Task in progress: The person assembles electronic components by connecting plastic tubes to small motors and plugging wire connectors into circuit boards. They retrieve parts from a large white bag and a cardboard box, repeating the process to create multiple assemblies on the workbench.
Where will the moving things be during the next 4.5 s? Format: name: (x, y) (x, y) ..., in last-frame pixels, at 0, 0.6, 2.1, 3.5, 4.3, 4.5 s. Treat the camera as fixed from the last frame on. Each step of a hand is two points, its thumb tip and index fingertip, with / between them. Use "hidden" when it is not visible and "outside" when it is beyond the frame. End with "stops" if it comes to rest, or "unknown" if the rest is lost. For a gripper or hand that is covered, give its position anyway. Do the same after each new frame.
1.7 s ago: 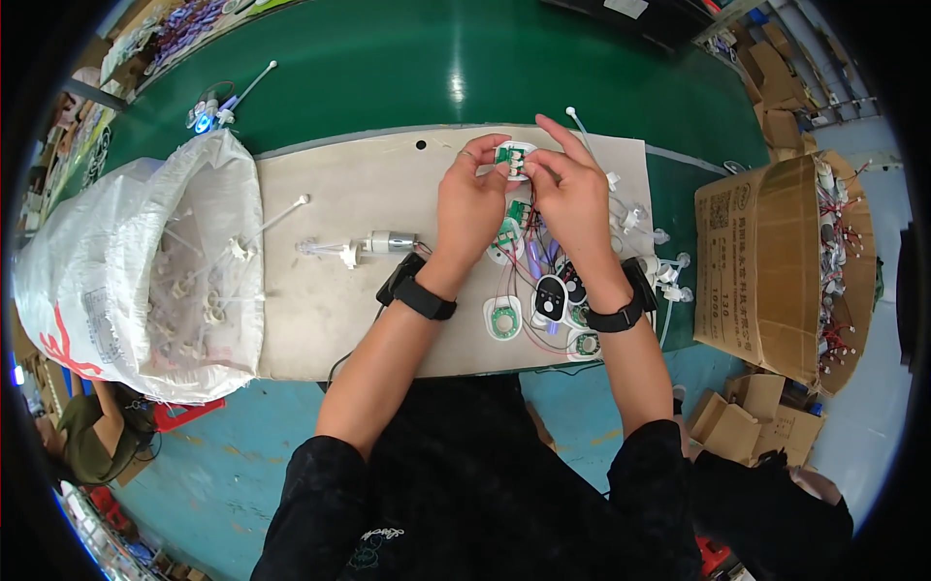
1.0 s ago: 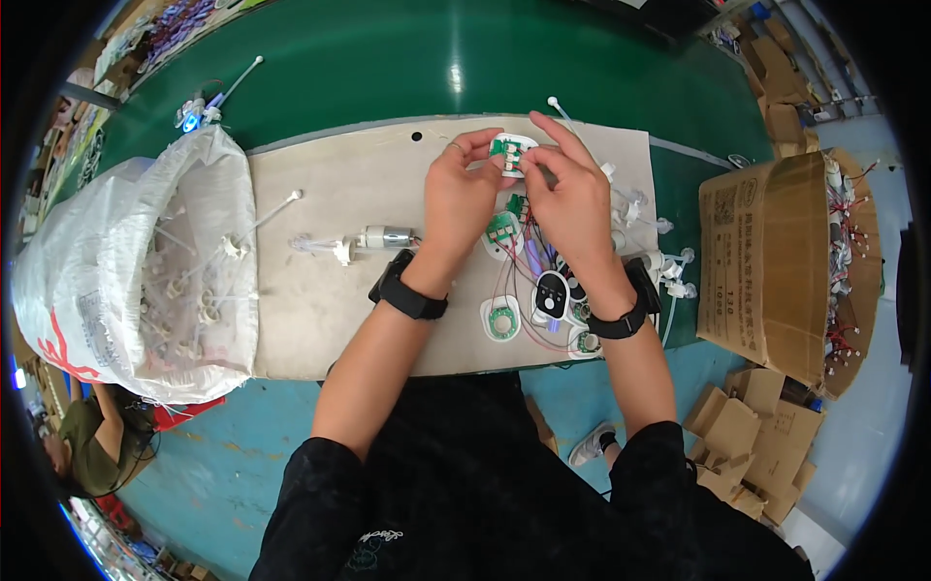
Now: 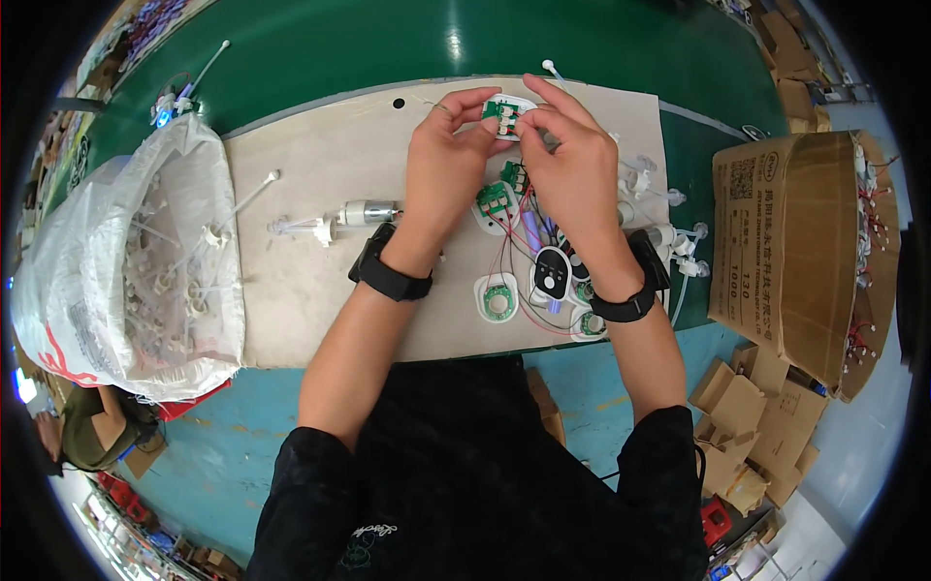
green circuit board in white housing: (508, 116) (538, 110) (507, 121) stops
motor with attached plastic tubes: (364, 214) (364, 214) (739, 88) hidden hidden hidden
left hand: (498, 123)/(496, 96) (465, 128)/(463, 87) (510, 185)/(506, 154) (507, 170)/(520, 165) (515, 177)/(521, 153) (518, 169)/(524, 146)
right hand: (526, 127)/(524, 122) (554, 107)/(549, 101) (750, 102)/(731, 80) (589, 152)/(575, 150) (567, 174)/(561, 163) (572, 169)/(567, 157)

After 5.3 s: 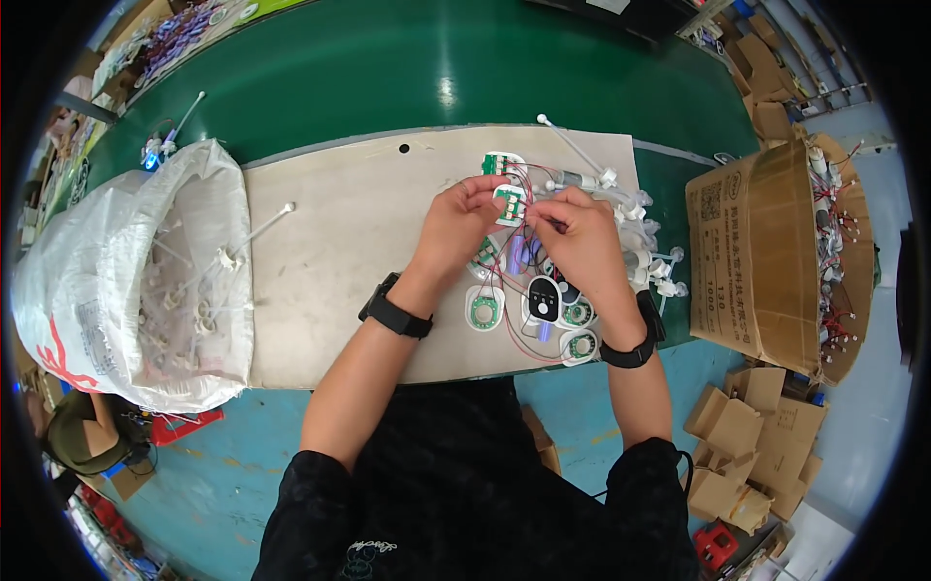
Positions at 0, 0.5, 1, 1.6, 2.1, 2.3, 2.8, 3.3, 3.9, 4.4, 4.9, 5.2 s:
clear plastic tube with white fittings: (228, 259) (228, 259) (228, 259) (228, 259) (228, 259) (228, 259) (228, 259) (184, 309) (321, 270) (319, 267) (327, 274) (336, 282)
small silver motor with red wires: hidden hidden hidden hidden hidden hidden hidden hidden hidden hidden (875, 262) (683, 296)
left hand: (504, 202)/(507, 184) (504, 203)/(507, 185) (503, 201)/(506, 181) (498, 202)/(500, 183) (475, 195)/(478, 176) (351, 268)/(350, 241) (200, 289)/(190, 269) (199, 312)/(183, 281) (308, 254)/(311, 245) (307, 250)/(315, 234) (313, 261)/(321, 249) (322, 265)/(325, 249)
right hand: (536, 219)/(536, 208) (540, 213)/(541, 204) (526, 210)/(527, 202) (521, 211)/(522, 202) (538, 211)/(534, 195) (597, 248)/(592, 217) (577, 383)/(567, 337) (858, 349)/(860, 323) (842, 285)/(839, 259) (827, 285)/(828, 248) (889, 270)/(887, 260) (753, 296)/(710, 242)

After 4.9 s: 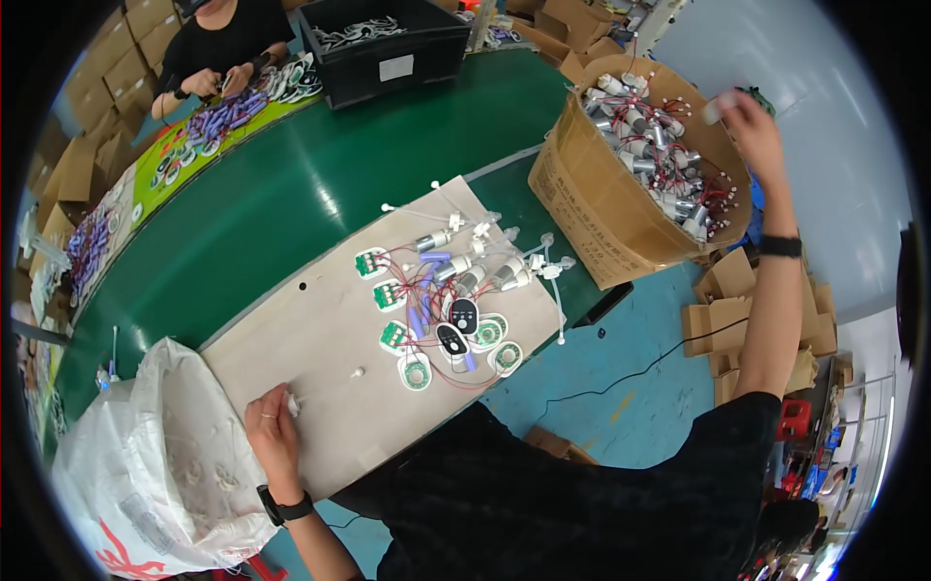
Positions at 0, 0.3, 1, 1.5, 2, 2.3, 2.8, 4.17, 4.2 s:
clear plastic tube with white fittings: (294, 404) (302, 405) (308, 406) (308, 405) (311, 407) (318, 401) (527, 260) hidden hidden
small silver motor with red wires: (716, 110) (486, 291) (333, 358) (326, 371) (327, 378) (335, 377) (602, 175) hidden hidden
left hand: (281, 400)/(281, 388) (287, 399)/(283, 387) (312, 413)/(305, 406) (311, 410)/(305, 403) (313, 412)/(307, 407) (321, 406)/(314, 402) (323, 364)/(302, 338) (389, 338)/(372, 313) (391, 338)/(376, 311)
right hand: (731, 104)/(727, 98) (530, 257)/(489, 242) (337, 354)/(320, 339) (328, 366)/(323, 363) (324, 377)/(322, 374) (327, 383)/(331, 371) (618, 151)/(564, 114) (437, 292)/(424, 282) (436, 293)/(424, 285)

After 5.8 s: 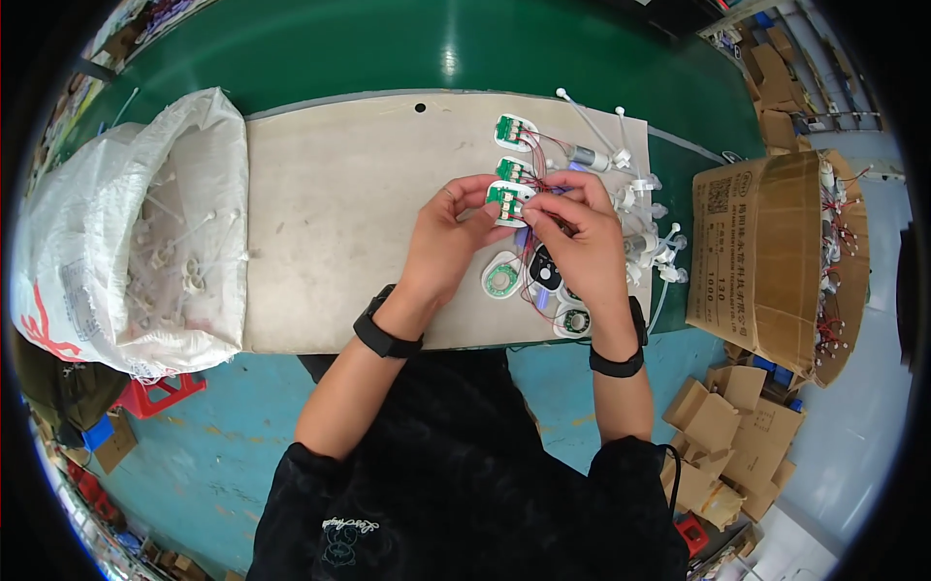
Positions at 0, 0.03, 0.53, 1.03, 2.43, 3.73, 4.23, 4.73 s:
bunch of wired boards, batteries and motors: (551, 250) (551, 250) (551, 250) (551, 250) (551, 250) (580, 193) (523, 55) (490, 26)
left hand: (494, 206)/(495, 184) (494, 207)/(495, 183) (496, 207)/(498, 179) (491, 207)/(491, 185) (532, 276)/(520, 264) (564, 222)/(571, 132) (538, 55)/(519, 28) (334, 58)/(294, 57)
right hand: (530, 218)/(530, 206) (530, 216)/(530, 204) (523, 211)/(522, 199) (514, 210)/(512, 205) (521, 193)/(520, 191) (529, 249)/(622, 195) (480, 69)/(560, 34) (538, 82)/(556, 59)

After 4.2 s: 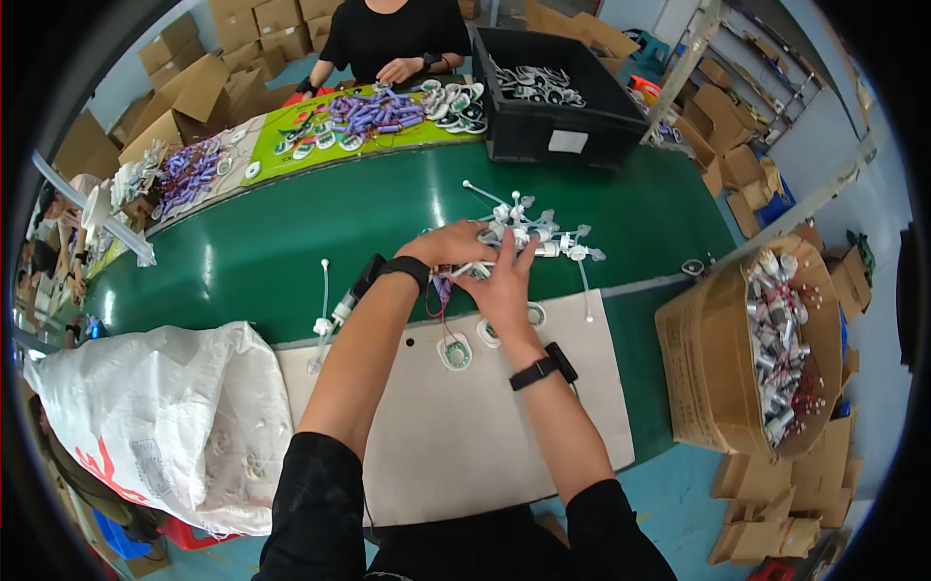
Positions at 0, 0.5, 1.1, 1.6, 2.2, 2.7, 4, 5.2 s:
bunch of wired boards, batteries and motors: (487, 263) (442, 235) stops
motor with attached plastic tubes: (342, 311) (342, 311) (343, 297) (364, 384) (366, 398) (364, 390) (340, 389) (351, 387)
left hand: (500, 258)/(483, 224) (339, 287)/(306, 280) (350, 317)/(335, 322) (373, 402)/(351, 395) (372, 423)/(336, 400) (379, 396)/(346, 395) (345, 394)/(327, 386) (359, 393)/(340, 387)
right hand: (458, 278)/(515, 227) (502, 291)/(515, 258) (515, 435)/(513, 415) (495, 421)/(494, 403) (494, 414)/(492, 393) (496, 422)/(493, 404) (773, 320)/(779, 302) (797, 359)/(803, 301)

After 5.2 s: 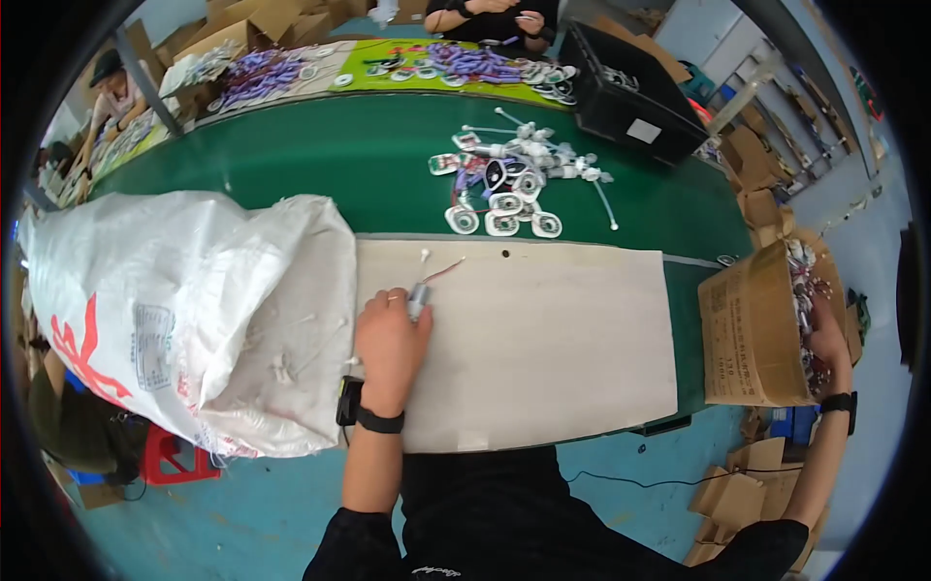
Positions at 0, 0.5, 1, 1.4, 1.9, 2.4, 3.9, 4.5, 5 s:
motor with attached plastic tubes: (417, 301) (388, 310) stops
small silver motor with red wires: hidden hidden (787, 303) (535, 277) (557, 266) (538, 262) (537, 267) (529, 277) (527, 283)
clear plastic tube with white fittings: hidden hidden (285, 380) (241, 366) (434, 233) (469, 266) (477, 292) stops
clear plastic tube with white fittings: hidden hidden hidden hidden hidden (479, 316) (424, 288) stops
left hand: (420, 312)/(400, 302) (377, 332)/(344, 319) (284, 398)/(263, 368) (255, 380)/(233, 360) (444, 267)/(436, 230) (458, 263)/(465, 245) (495, 306)/(485, 276) stops
right hand: (801, 337)/(807, 289) (819, 309)/(818, 274) (728, 304)/(727, 274) (526, 282)/(520, 259) (557, 277)/(552, 244) (537, 269)/(535, 240) (541, 268)/(530, 254) (533, 272)/(527, 270) (524, 279)/(528, 274)

